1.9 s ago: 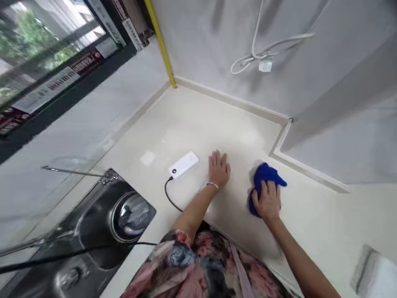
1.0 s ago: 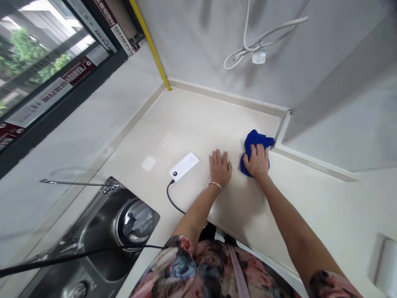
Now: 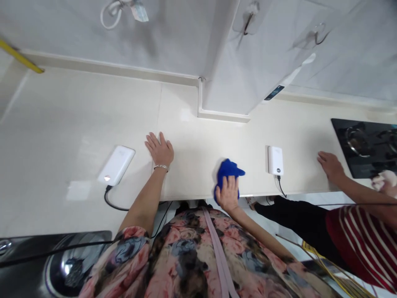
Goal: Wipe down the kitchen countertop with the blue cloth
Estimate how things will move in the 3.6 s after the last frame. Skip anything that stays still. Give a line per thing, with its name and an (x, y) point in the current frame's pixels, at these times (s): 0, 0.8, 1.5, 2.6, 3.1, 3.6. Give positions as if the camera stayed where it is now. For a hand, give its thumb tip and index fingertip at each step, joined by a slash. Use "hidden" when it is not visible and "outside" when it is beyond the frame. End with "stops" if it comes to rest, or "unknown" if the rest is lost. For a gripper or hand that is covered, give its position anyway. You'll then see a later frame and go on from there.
blue cloth: (228, 177) (230, 161) (192, 135) (181, 132) (174, 141) (165, 103)
left hand: (169, 142)/(161, 132) (168, 143)/(160, 133) (166, 142)/(159, 133) (178, 117)/(172, 116) (171, 131)/(164, 128) (162, 86)/(154, 82)
right hand: (218, 186)/(223, 176) (223, 168)/(226, 158) (183, 140)/(186, 129) (228, 187)/(225, 178) (251, 189)/(253, 182) (233, 190)/(238, 183)

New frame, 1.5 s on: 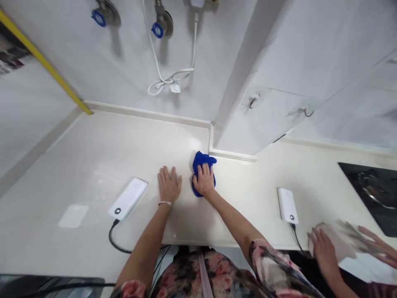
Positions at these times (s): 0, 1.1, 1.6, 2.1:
blue cloth: (203, 171) (194, 167) (186, 176) (184, 145)
left hand: (179, 177)/(173, 167) (193, 155)/(187, 153) (185, 167)/(179, 164) (184, 133)/(178, 129)
right hand: (194, 175)/(198, 165) (239, 232)/(235, 221) (265, 238)/(267, 230) (244, 237)/(250, 229)

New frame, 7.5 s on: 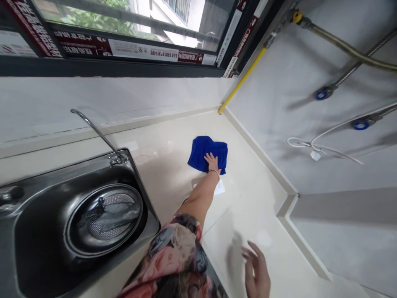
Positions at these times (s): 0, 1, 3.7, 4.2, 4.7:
blue cloth: (208, 155) (208, 155) (193, 126) (144, 143) (147, 166)
left hand: (220, 170)/(216, 157) (221, 168)/(217, 156) (210, 129)/(208, 123) (168, 137)/(160, 130) (168, 176)/(167, 163)
right hand: (249, 257)/(249, 244) (211, 223)/(205, 213) unknown

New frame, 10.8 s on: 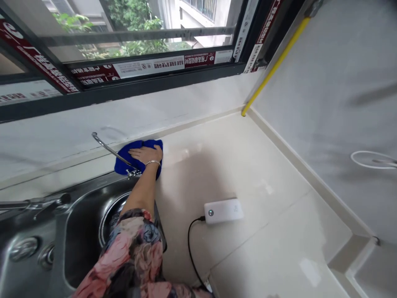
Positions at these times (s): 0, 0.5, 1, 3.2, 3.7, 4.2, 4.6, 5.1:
blue cloth: (139, 158) (173, 146) (209, 138) outside (269, 273) (280, 236) (298, 218) (310, 211)
left hand: (155, 147)/(137, 149) (195, 140)/(182, 135) (231, 144)/(225, 132) outside outside (302, 268)/(307, 250) (325, 248)/(329, 236) (334, 238)/(343, 234)

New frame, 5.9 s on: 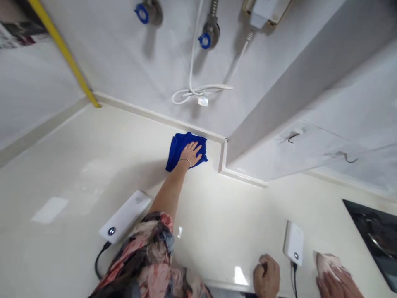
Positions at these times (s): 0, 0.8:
blue cloth: (187, 151) (61, 198)
left hand: (202, 154)/(203, 147) (93, 184)/(81, 176)

